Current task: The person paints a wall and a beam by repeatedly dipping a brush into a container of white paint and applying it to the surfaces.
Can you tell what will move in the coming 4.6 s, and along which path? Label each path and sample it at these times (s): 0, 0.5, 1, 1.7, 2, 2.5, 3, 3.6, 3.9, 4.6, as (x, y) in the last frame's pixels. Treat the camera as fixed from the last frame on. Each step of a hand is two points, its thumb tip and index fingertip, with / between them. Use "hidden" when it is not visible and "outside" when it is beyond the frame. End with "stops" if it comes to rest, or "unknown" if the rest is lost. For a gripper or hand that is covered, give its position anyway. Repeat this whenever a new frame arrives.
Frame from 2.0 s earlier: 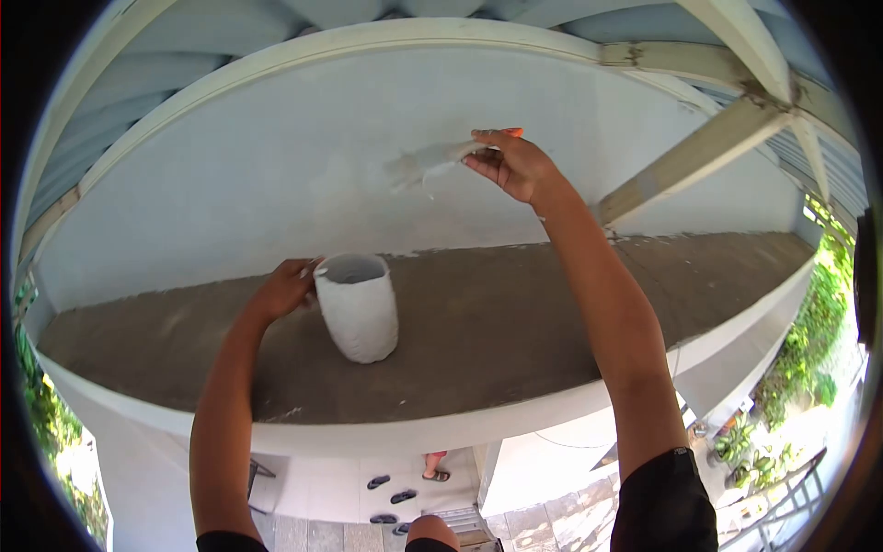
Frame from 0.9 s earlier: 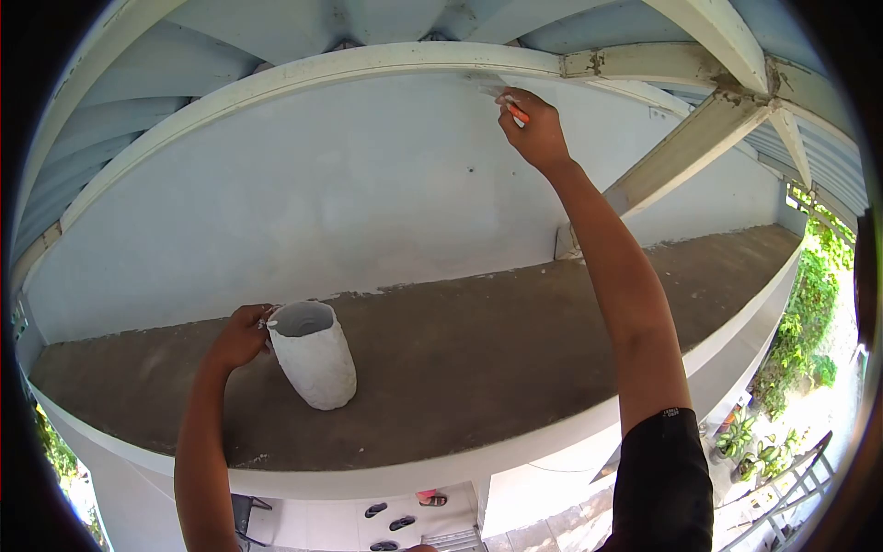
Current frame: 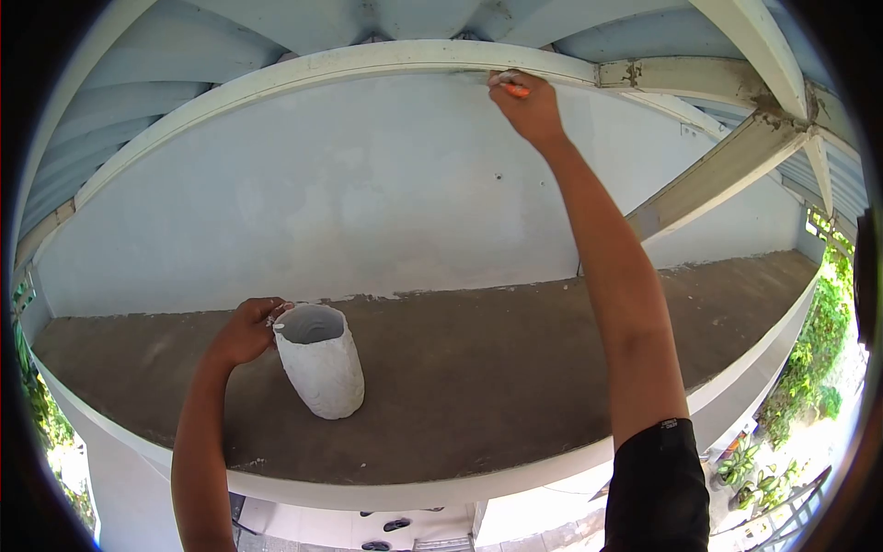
paintbrush with orange-tipped handle: (497, 81) (518, 98) (537, 96) (534, 154) (502, 129) (481, 125) (479, 107) (529, 116) (489, 184) (468, 167)
left hand: (288, 309)/(294, 317) (282, 314)/(294, 317) (284, 327)/(300, 318) stops
right hand: (494, 85)/(496, 82) (522, 99)/(527, 98) (540, 107)/(537, 96) (545, 163)/(537, 154) (510, 142)/(505, 134) (488, 145)/(484, 128) (487, 139)/(484, 126) (530, 141)/(524, 126) (500, 196)/(493, 182) (479, 183)/(468, 177)

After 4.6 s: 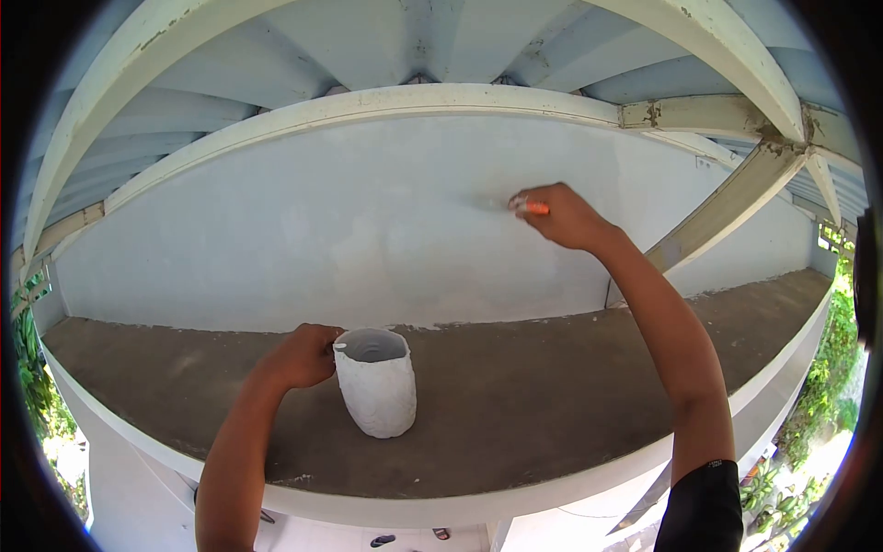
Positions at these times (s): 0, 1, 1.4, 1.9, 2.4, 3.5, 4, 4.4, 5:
paintbrush with orange-tipped handle: (513, 206) (543, 183) (509, 212) (490, 145) (474, 201) (547, 276) (555, 279) (573, 269) (566, 231)
left hand: (339, 353)/(352, 340) (333, 355)/(345, 337) (329, 354)/(337, 341) (327, 346)/(329, 340) (333, 350)/(334, 343) (335, 358)/(337, 349) (343, 354)/(342, 343) (338, 352)/(338, 341) (318, 336)/(325, 328)
right hand: (524, 220)/(514, 214) (552, 193)/(545, 191) (523, 216)/(519, 217) (510, 155)/(497, 151) (485, 200)/(482, 204) (559, 302)/(553, 293) (561, 302)/(558, 292) (574, 286)/(571, 273) (572, 245)/(568, 233)

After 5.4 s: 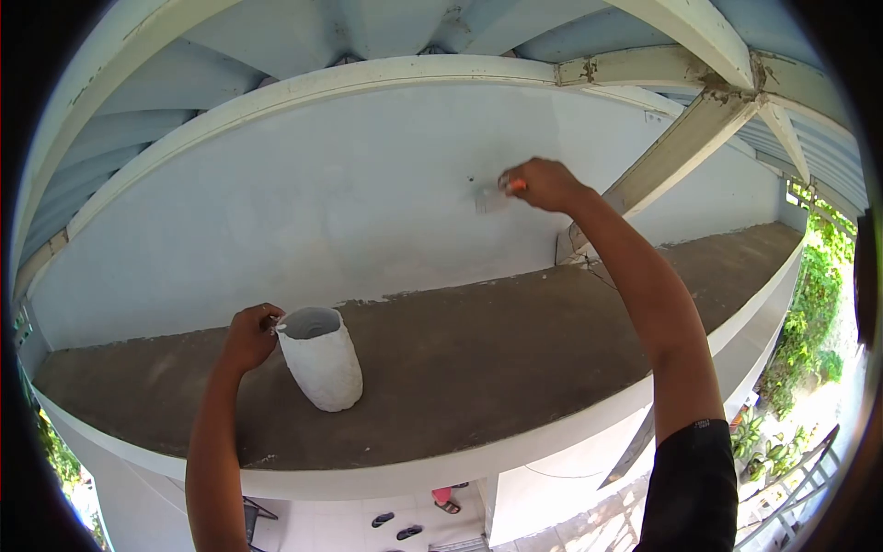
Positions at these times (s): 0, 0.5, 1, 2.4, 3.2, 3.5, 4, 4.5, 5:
paintbrush with orange-tipped handle: (501, 192) (508, 221) (499, 218) (522, 225) (494, 238) (497, 230) (464, 280) (450, 299) (454, 311)
left hand: (273, 325)/(280, 317) (270, 325)/(277, 317) (272, 318)/(272, 314) (277, 331)/(280, 321) (272, 317)/(276, 298) (402, 301)/(411, 283) (268, 311)/(265, 298) (277, 326)/(277, 312) (277, 318)/(275, 312)
right hand: (513, 201)/(508, 193) (519, 233)/(513, 229) (514, 218)/(508, 211) (529, 238)/(529, 227) (495, 257)/(492, 242) (500, 256)/(497, 243) (482, 294)/(467, 289) (475, 338)/(459, 331) (475, 344)/(462, 334)

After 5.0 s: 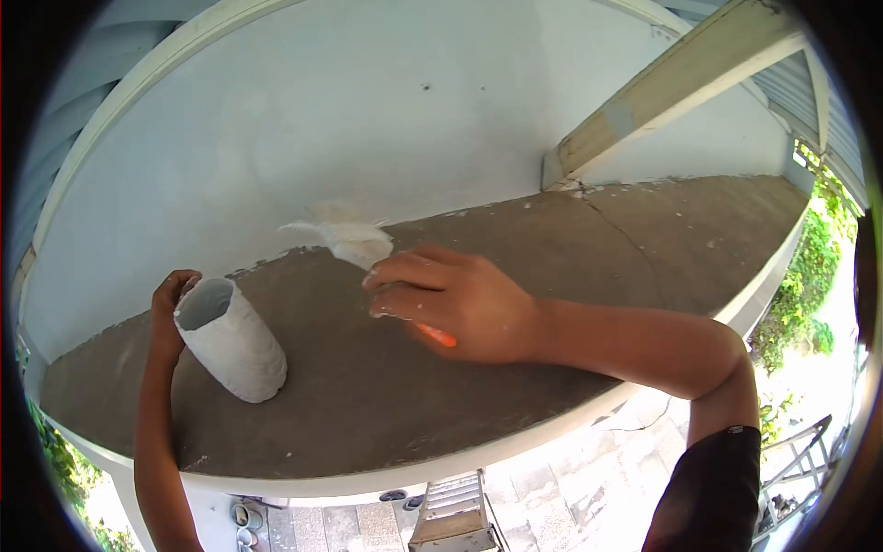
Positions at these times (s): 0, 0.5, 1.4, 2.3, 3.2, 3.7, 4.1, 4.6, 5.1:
paintbrush with orange-tipped handle: (379, 269) (543, 135) (534, 150) (528, 164) (538, 118) (508, 114) (481, 110) (412, 68) (171, 201)
left hand: (201, 289)/(200, 281) (145, 256)/(157, 253) (145, 386)/(153, 369) (158, 389)/(171, 378) (164, 387)/(174, 380) (173, 405)/(145, 343) (240, 403)/(181, 317) (254, 380)/(185, 323) (245, 396)/(181, 327)
right hand: (415, 314)/(390, 306) (552, 129)/(545, 127) (540, 115)/(549, 133) (535, 132)/(538, 147) (540, 100)/(544, 113) (509, 91)/(518, 107) (488, 106)/(491, 103) (442, 50)/(440, 47) (159, 109)/(177, 107)

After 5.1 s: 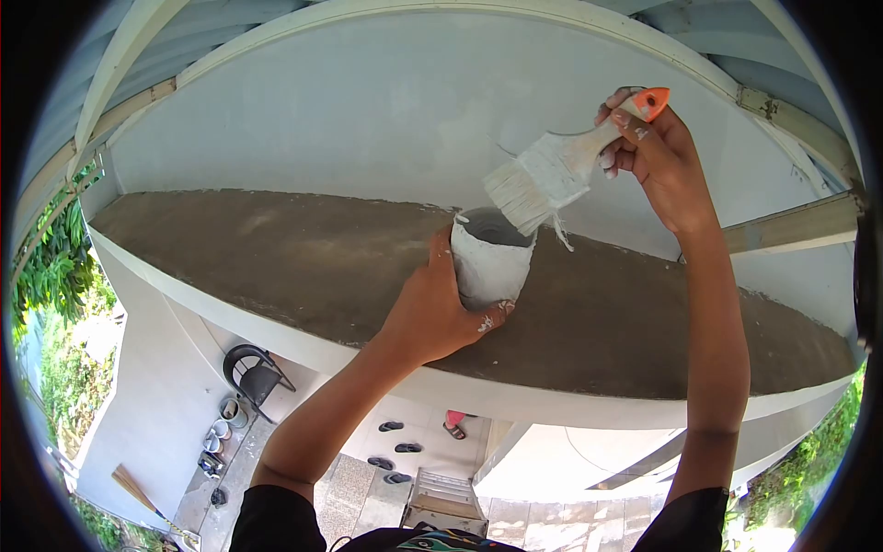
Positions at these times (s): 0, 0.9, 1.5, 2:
paintbrush with orange-tipped handle: (577, 155) (553, 202) (531, 238) (533, 235)
white paint container: (493, 259) (511, 281) (510, 276) (516, 274)
left hand: (502, 303)/(455, 226) (516, 326)/(483, 240) (518, 328)/(487, 244) (528, 325)/(493, 241)
right hand: (622, 111)/(609, 108) (582, 147)/(572, 150) (535, 229)/(532, 201) (500, 314)/(524, 242)

